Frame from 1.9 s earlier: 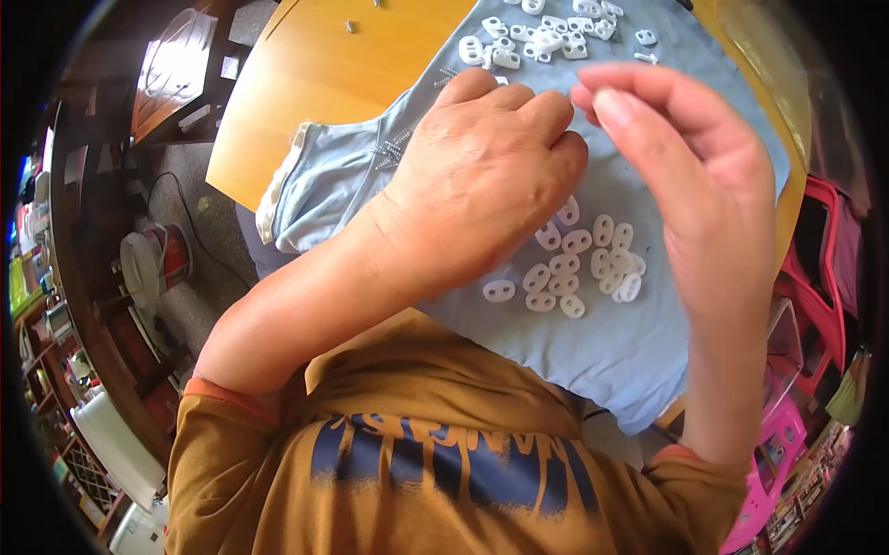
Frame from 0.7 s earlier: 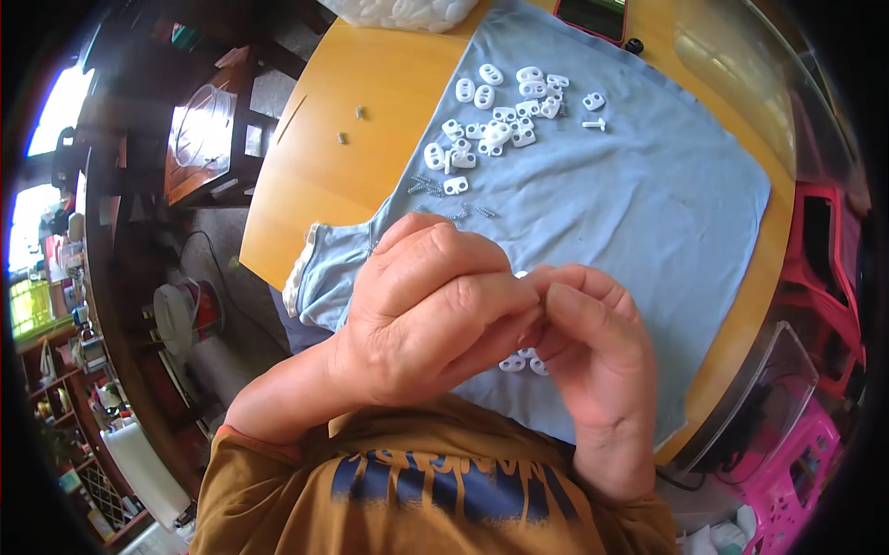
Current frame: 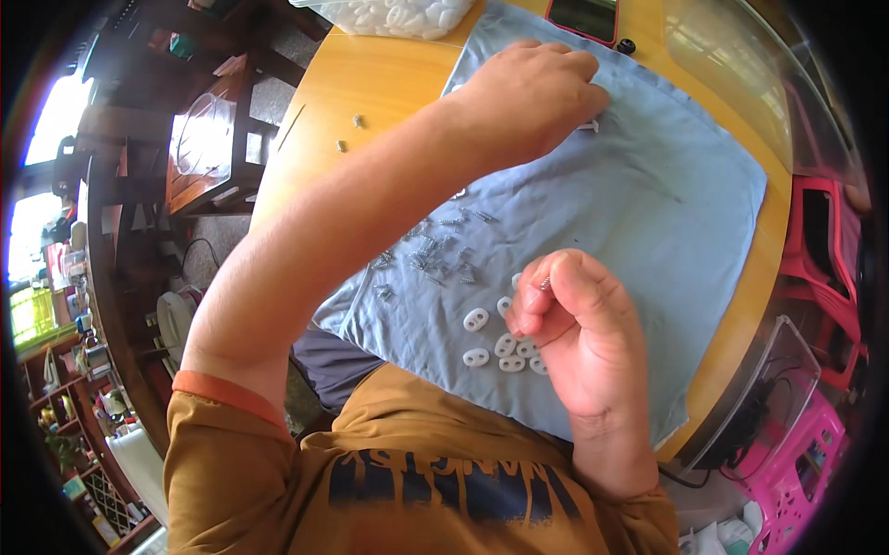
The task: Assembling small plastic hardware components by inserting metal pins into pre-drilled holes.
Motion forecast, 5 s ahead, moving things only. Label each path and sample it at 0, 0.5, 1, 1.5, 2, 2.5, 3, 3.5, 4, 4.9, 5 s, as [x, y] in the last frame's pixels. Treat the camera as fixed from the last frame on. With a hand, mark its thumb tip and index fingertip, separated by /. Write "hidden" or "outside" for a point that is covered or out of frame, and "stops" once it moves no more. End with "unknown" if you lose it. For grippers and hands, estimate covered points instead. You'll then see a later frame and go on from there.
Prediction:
white two-hole plastic cord lock insert: hidden hidden [536, 274] [537, 292] [512, 288] [508, 281] [509, 282] [503, 281] [506, 285] [516, 290] [515, 287]
small metal spring: [543, 284] [588, 264] [568, 273] [554, 283] [539, 291] [534, 293] [533, 289] [532, 284] [527, 290] hidden hidden
left hand: [576, 101]/[594, 94] [591, 142]/[578, 133] [516, 283]/[534, 250] [522, 314]/[523, 288] [493, 297]/[510, 269] [492, 300]/[503, 252] [498, 301]/[505, 257] [494, 296]/[499, 256] [499, 302]/[497, 262] [500, 313]/[498, 278] [501, 311]/[498, 277]
right hand: [572, 269]/[540, 280] [618, 253]/[583, 260] [594, 267]/[564, 263] [576, 280]/[553, 270] [560, 285]/[538, 286] [554, 290]/[532, 290] [560, 284]/[538, 291] [551, 283]/[537, 294] [541, 290]/[537, 290] [525, 299]/[523, 302] [526, 297]/[524, 300]

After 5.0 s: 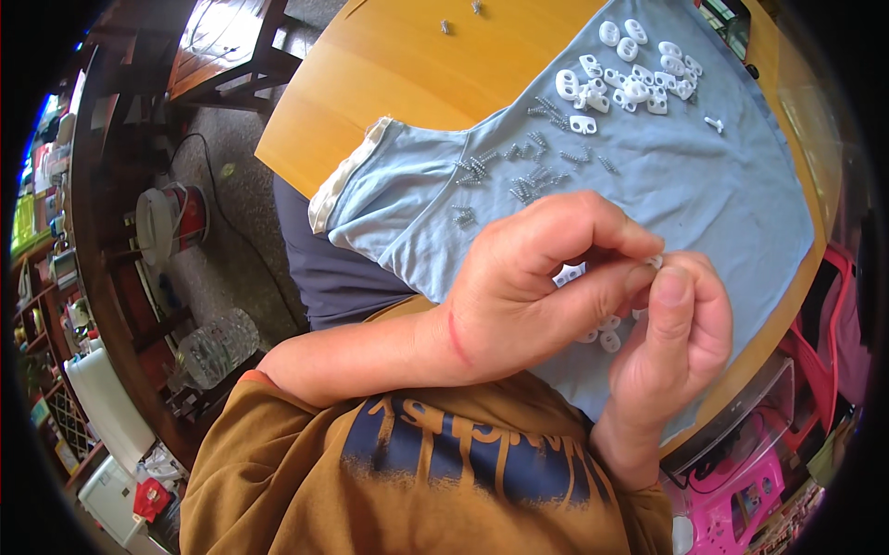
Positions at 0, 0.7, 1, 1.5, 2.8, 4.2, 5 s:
white two-hole plastic cord lock insert: [653, 261] [640, 273] [638, 266] [634, 261] [550, 259] [641, 302] [612, 271]
small metal spring: hidden [656, 270] [651, 268] hidden [565, 264] [667, 309] [633, 276]
white oval plastic cord lock housing: hidden hidden hidden hidden [607, 276] hidden [641, 291]
left hand: [626, 282]/[644, 245] [612, 283]/[638, 246] [611, 273]/[632, 239] [617, 269]/[629, 232] [526, 257]/[539, 238] [628, 294]/[645, 270] [599, 260]/[612, 243]
right hand: [672, 277]/[653, 277] [676, 275]/[660, 248] [671, 273]/[654, 249] [664, 273]/[639, 267] [613, 288]/[623, 264] [674, 274]/[659, 262] [649, 298]/[656, 268]

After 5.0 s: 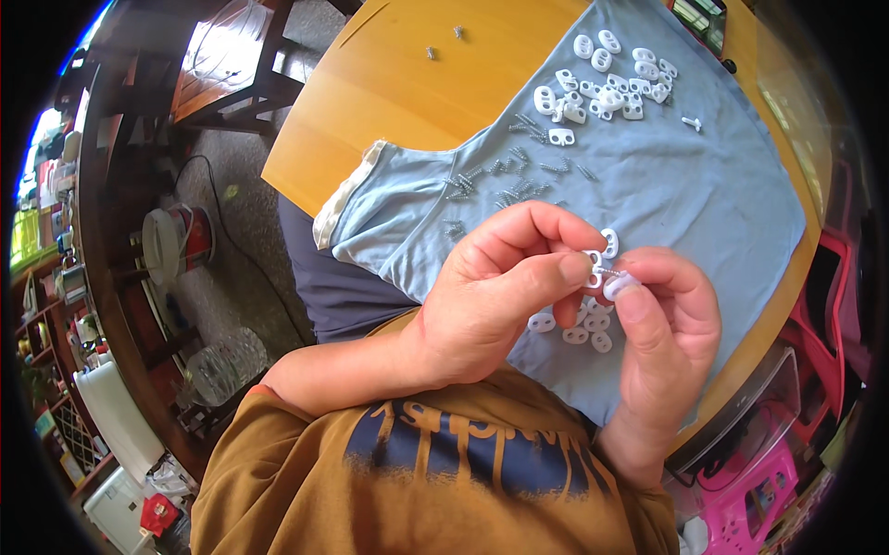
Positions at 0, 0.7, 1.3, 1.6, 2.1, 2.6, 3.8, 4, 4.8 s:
white two-hole plastic cord lock insert: [592, 269] [600, 277] [598, 276] [597, 280] [599, 275] [604, 283] [404, 88] stops
small metal spring: [610, 272] [618, 277] hidden hidden hidden hidden hidden hidden [672, 273]
white oval plastic cord lock housing: [620, 286] [631, 281] [619, 278] [617, 279] [619, 276] [634, 267] [667, 262] [668, 259] [672, 271]
left hand: [576, 259]/[589, 243] [581, 270]/[592, 253] [582, 284]/[587, 259] [582, 284]/[587, 258] [581, 278]/[587, 255] [559, 293]/[582, 271] [369, 44]/[367, 33] [372, 32]/[368, 28] [347, 40]/[348, 37]
right hand: [629, 291]/[633, 263] [649, 290]/[634, 243] [625, 291]/[637, 261] [627, 288]/[632, 257] [634, 284]/[635, 255] [645, 276]/[644, 248] [684, 264]/[679, 234] [686, 263]/[678, 235] [694, 272]/[679, 236]

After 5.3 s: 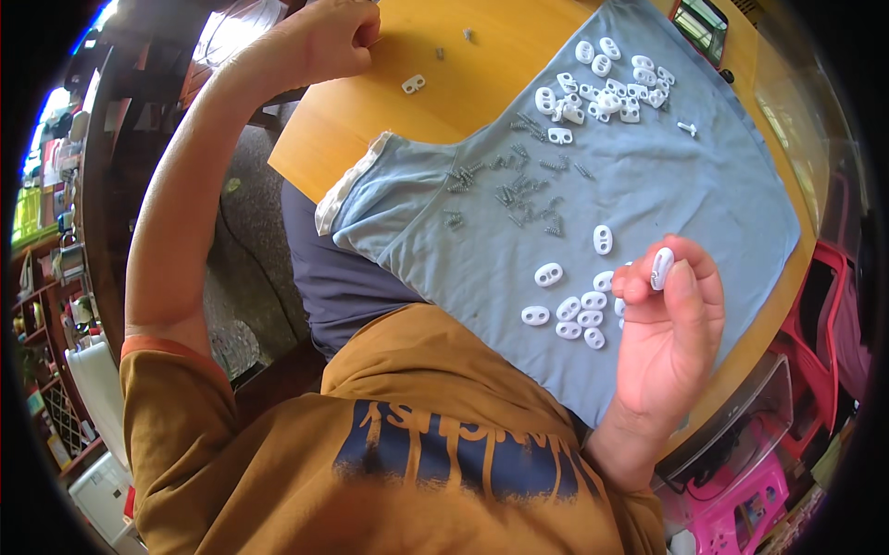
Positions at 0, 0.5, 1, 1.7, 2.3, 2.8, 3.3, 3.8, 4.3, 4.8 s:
small metal spring: [661, 269] [656, 268] [648, 282] hidden hidden hidden hidden [633, 302] [635, 297] [637, 291]
white oval plastic cord lock housing: [661, 268] [656, 268] [649, 282] [636, 276] [627, 269] [611, 276] [613, 287] [630, 303] [631, 322] [632, 317]
thin wooden pick: hidden hidden [623, 284] [617, 278] [611, 266] [597, 271] hidden hidden hidden [623, 308]
left hand: [354, 50]/[359, 40] [371, 127]/[400, 105] [573, 289]/[608, 271] [578, 280]/[607, 263] [565, 271]/[595, 255] [559, 282]/[587, 264] [563, 284]/[586, 274] [573, 308]/[588, 290] [564, 341]/[584, 311] [588, 330]/[593, 311]
right hand: [685, 269]/[670, 235] [682, 268]/[662, 238] [682, 268]/[649, 246] [663, 267]/[639, 244] [653, 266]/[638, 243] [642, 259]/[614, 252] [650, 261]/[612, 266] [677, 279]/[631, 293] [676, 318]/[628, 301] [673, 307]/[634, 288]

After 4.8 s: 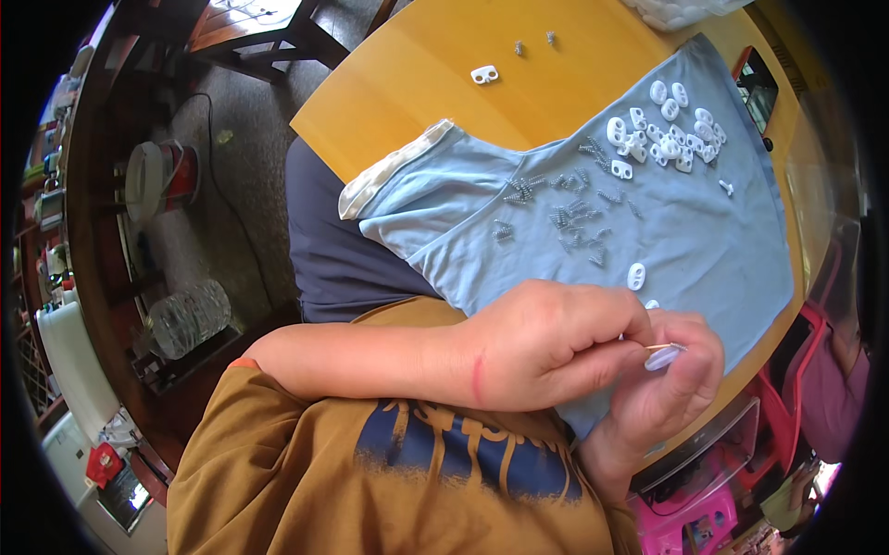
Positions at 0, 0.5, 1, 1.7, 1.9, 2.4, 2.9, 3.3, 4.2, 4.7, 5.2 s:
white two-hole plastic cord lock insert: [483, 75] [483, 75] [483, 75] [483, 75] [486, 73] [583, 173] [671, 319] [667, 314] [661, 312] stops
small metal spring: [670, 335] [672, 330] hidden hidden hidden hidden [682, 311] [679, 313] hidden hidden hidden
white oval plastic cord lock housing: [663, 358] [661, 354] [654, 355] [674, 347] [672, 345] [674, 354] [668, 355] [663, 358] [648, 355] [646, 355] [639, 354]
thin wooden pick: [653, 347] [652, 330] [637, 331] [499, 137] stops
left hand: [623, 363]/[630, 346] [632, 345]/[633, 341] [607, 337]/[613, 327] [471, 85]/[470, 74] [481, 73]/[478, 64] [490, 69]/[489, 60] [668, 327]/[678, 305] [659, 323]/[663, 294] [642, 323]/[650, 299] [634, 319]/[651, 290] [633, 316]/[648, 294]
right hand: [702, 358]/[665, 330] [707, 333]/[667, 312] [689, 321]/[670, 306] [704, 307]/[682, 295] [702, 305]/[679, 294] [700, 312]/[677, 296] [698, 315]/[672, 294] [694, 317]/[669, 297] [681, 324]/[661, 304] [678, 325]/[659, 300] [663, 324]/[652, 299]

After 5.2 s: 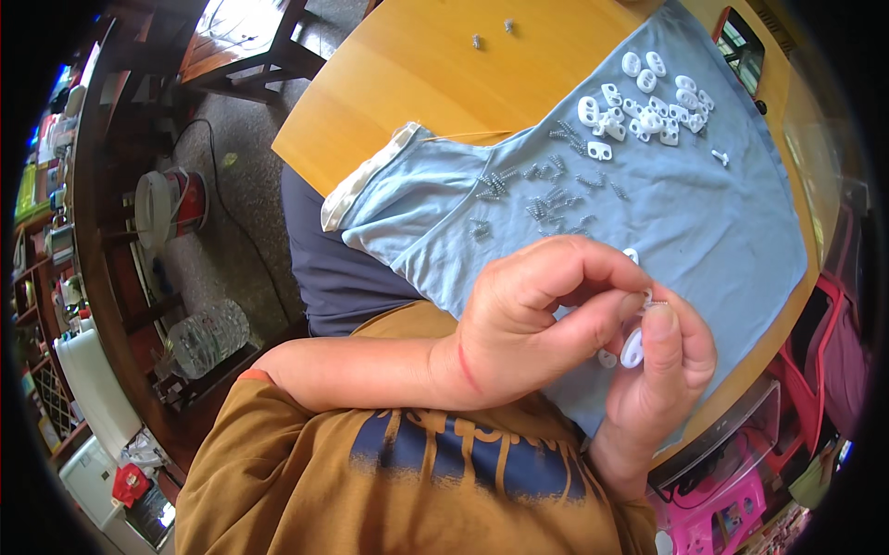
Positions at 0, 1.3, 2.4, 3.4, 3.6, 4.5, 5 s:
white two-hole plastic cord lock insert: [645, 301] [628, 286] [623, 291] [623, 298] [623, 299] [628, 298] [630, 306]
white oval plastic cord lock housing: [632, 348] [653, 328] [644, 300] [660, 294] [659, 294] [648, 295] [648, 297]
left hand: [620, 308]/[634, 283] [612, 280]/[619, 255] [608, 293]/[620, 260] [609, 296]/[610, 276] [608, 297]/[607, 274] [612, 299]/[614, 274] [609, 320]/[626, 277]
right hand: [656, 314]/[643, 287] [692, 299]/[669, 278] [669, 320]/[674, 273] [679, 306]/[673, 270] [676, 312]/[674, 274] [657, 316]/[665, 282] [663, 317]/[662, 284]

